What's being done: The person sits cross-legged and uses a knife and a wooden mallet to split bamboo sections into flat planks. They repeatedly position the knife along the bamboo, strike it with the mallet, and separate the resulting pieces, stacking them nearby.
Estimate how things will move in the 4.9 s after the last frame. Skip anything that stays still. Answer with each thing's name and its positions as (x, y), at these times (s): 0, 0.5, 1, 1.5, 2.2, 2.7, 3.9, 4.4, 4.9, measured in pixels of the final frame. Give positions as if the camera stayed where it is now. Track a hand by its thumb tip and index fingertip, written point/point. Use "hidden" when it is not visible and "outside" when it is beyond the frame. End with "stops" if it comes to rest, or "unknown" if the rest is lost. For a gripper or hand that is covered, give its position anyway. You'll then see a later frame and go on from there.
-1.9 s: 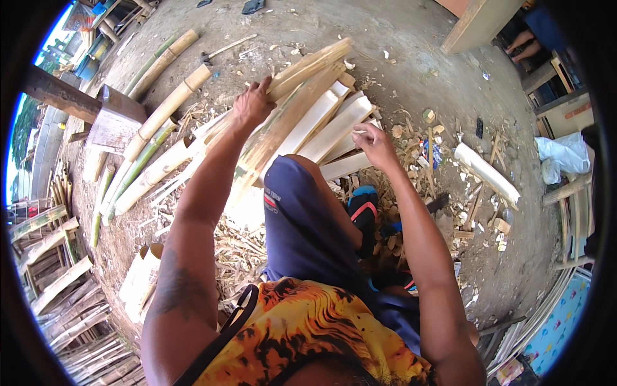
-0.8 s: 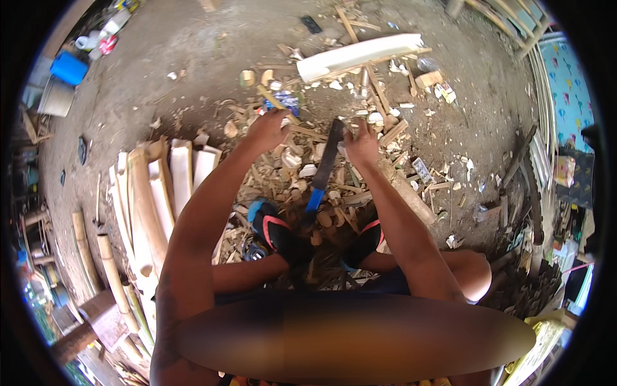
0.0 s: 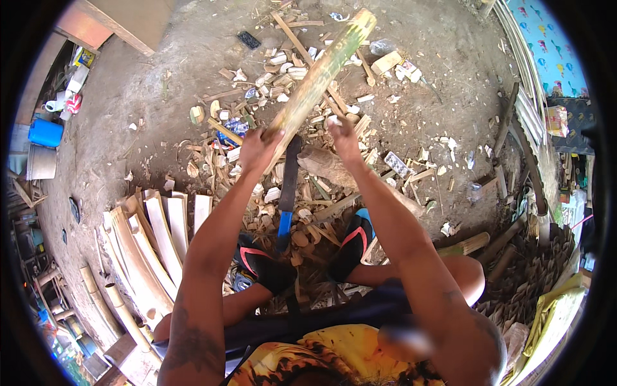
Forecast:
blue-handled knife: (288, 191) (289, 189) (246, 183) (181, 255) (287, 204) (288, 204) (302, 171) (290, 155) (264, 149)
wooden club mallet: (349, 176) (349, 176) (349, 176) (349, 176) (349, 176) (349, 176) (526, 87) hidden hidden
green-streaked split bamboo piece: (316, 85) (388, 47) (298, 68) (257, 132) (257, 128) (254, 144) (258, 184) stops
left hand: (283, 132)/(267, 136) (287, 216)/(274, 197) (253, 194)/(251, 196) (216, 308)/(240, 267) (288, 273)/(291, 247) (291, 265)/(292, 241) (303, 219)/(304, 190) (300, 202)/(300, 184) (266, 177)/(259, 159)
right hand: (326, 119)/(336, 115) (330, 70)/(396, 47) (259, 90)/(338, 38) (225, 33)/outside outside outside (466, 139)/(509, 101) unknown

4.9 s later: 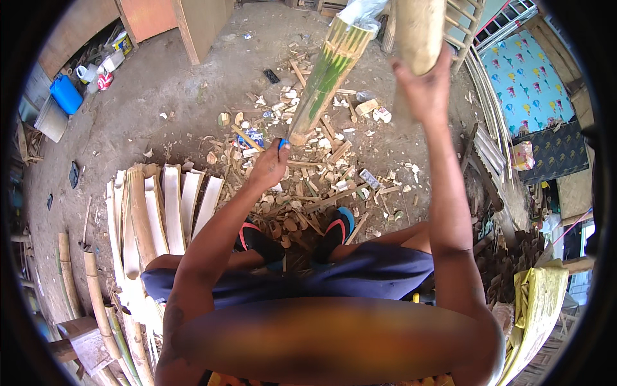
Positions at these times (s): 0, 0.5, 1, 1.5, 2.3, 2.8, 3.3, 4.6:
blue-handled knife: (292, 124) (284, 149) (276, 170) (287, 178) stops
wooden club mallet: (419, 39) (333, 83) (304, 145) (337, 188) stops
green-streaked split bamboo piece: (326, 79) (326, 79) (326, 79) (326, 79) (381, 80) (375, 67) (153, 125) hidden
bamboo plank with white inner face: hidden hidden (374, 102) (374, 102) (376, 137) (338, 129) (206, 105) hidden
left hand: (287, 146)/(278, 142) (278, 168)/(271, 169) (273, 190)/(265, 187) (276, 193)/(270, 193) (328, 138)/(324, 136) (300, 180)/(291, 190) (207, 141)/(189, 112) (188, 353)/(175, 349)
right hand: (384, 72)/(419, 45) (335, 123)/(356, 96) (324, 187)/(332, 163) (360, 186)/(364, 182) (359, 164)/(367, 160) (328, 137)/(329, 143) (200, 160)/(217, 135) (158, 348)/(156, 346)

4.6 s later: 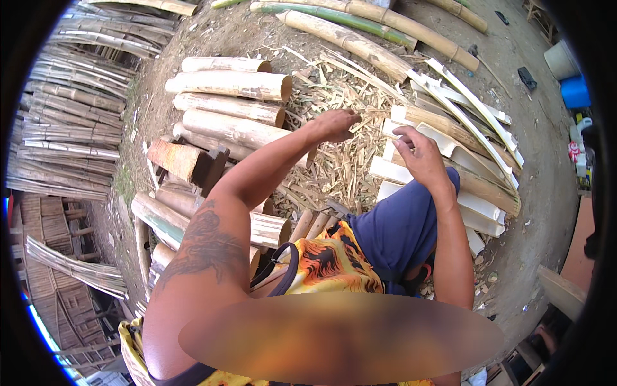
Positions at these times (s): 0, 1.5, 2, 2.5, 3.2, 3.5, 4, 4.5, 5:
blue-handled knife: (429, 316) (429, 316) (429, 316) (426, 307) (479, 373) outside stops
tan bamboo tube section: (246, 133) (515, 336) outside outside outside outside outside outside outside
left hand: (351, 137)/(360, 120) (485, 340)/(532, 343) (467, 378)/(486, 381) (412, 298)/(425, 290) (468, 365)/(466, 358) (441, 384)/(437, 376) (436, 382)/(430, 377) stops
right hand: (398, 143)/(398, 135) (501, 293)/(511, 295) (465, 373)/outside (467, 381)/outside outside outside outside stops

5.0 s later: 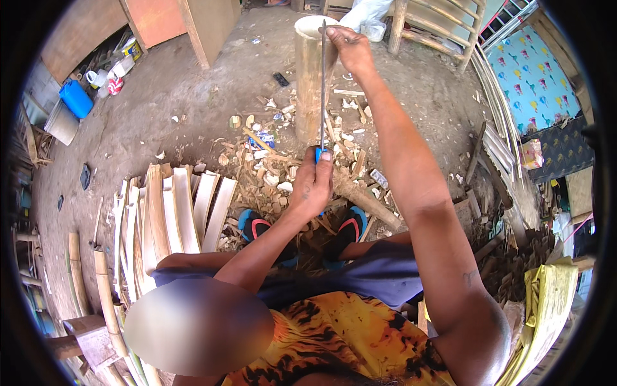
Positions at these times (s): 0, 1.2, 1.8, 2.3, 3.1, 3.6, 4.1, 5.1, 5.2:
blue-handled knife: (322, 111) (325, 105) (325, 128) (298, 126) (285, 122) (286, 138) (288, 145) (290, 161) (289, 161)
wooden club mallet: (362, 196) (385, 102) (324, 47) (305, 74) (309, 77) (303, 96) (305, 103) (353, 74) (347, 81)
left hand: (328, 153)/(330, 158) (327, 137)/(330, 147) (333, 136)/(334, 147) (300, 145)/(293, 148) (271, 144)/(262, 133) (274, 161)/(267, 153) (282, 169)/(272, 163) (281, 189)/(274, 187) (280, 190)/(273, 187)
right hand: (326, 30)/(325, 30) (372, 127)/(395, 111) (373, 89)/(374, 39) (356, 96)/(368, 44) (342, 126)/(350, 93) (341, 139)/(347, 106) (326, 125)/(343, 89) (336, 118)/(358, 87) (327, 138)/(345, 110)

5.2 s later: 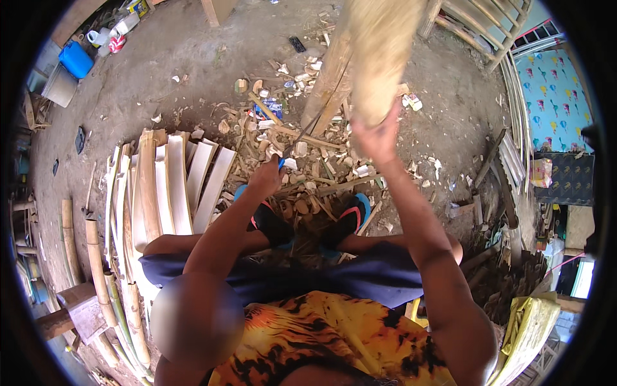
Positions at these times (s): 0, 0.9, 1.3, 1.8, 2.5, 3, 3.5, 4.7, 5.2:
blue-handled knife: (297, 140) (300, 157) (329, 153) (281, 123) (290, 72) (364, 113) (359, 111) (356, 97) (366, 100)
wooden club mallet: (381, 63) (373, 186) (373, 186) (373, 186) (373, 186) (373, 186) (373, 186) (354, 161) (399, 137)
tan bamboo tube section: (335, 69) (371, 86) (374, 135) (335, 89) (341, 69) (349, 64) (347, 62) (340, 58) (340, 58)
left hand: (283, 168)/(275, 164) (290, 179)/(285, 185) (318, 134)/(331, 138) (286, 125)/(291, 131) (294, 137)/(307, 110) (350, 176)/(360, 158) (349, 175)/(357, 161) (345, 158)/(360, 148) (359, 153)/(368, 141)
right hand: (346, 124)/(370, 94) (383, 50)/(406, 31) (369, 164)/(387, 144) (354, 60)/(356, 25) (374, 36)/(371, 13) (407, 3)/outside (399, 2)/outside (365, 188)/(374, 173) (395, 160)/(409, 147)

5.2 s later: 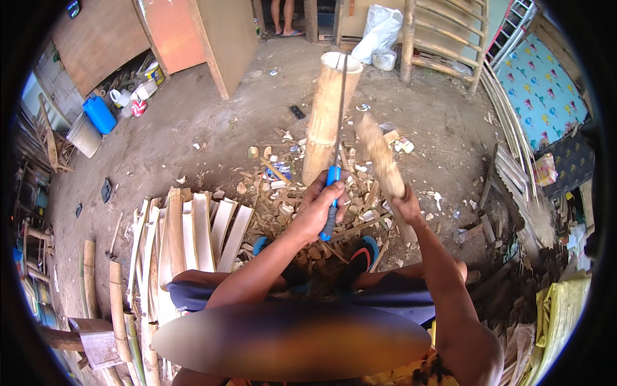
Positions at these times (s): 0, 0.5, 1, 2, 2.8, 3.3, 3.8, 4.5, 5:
blue-handled knife: (338, 145) (339, 142) (337, 145) (338, 144) (298, 162) (297, 168) (296, 178) (294, 197) (356, 205)
wooden club mallet: (388, 176) (386, 85) (387, 84) (455, 65) (318, 115) (314, 123) (309, 149) (357, 220) (373, 222)
tan bamboo half: hidden hidden hidden hidden hidden hidden (339, 121) (339, 121) (398, 195)
left hand: (339, 183)/(347, 175) (342, 181)/(352, 171) (340, 179)/(350, 174) (342, 182)/(346, 181) (297, 192)/(290, 189) (291, 196)/(285, 193) (286, 208)/(283, 207) (292, 226)/(285, 225) (343, 231)/(338, 229)
right hand: (389, 197)/(400, 183) (408, 137)/(415, 85) (408, 140)/(415, 86) (412, 80)/(449, 43) (346, 159)/(357, 125) (342, 174)/(353, 138) (342, 187)/(350, 159) (380, 246)/(382, 229) (412, 217)/(410, 221)

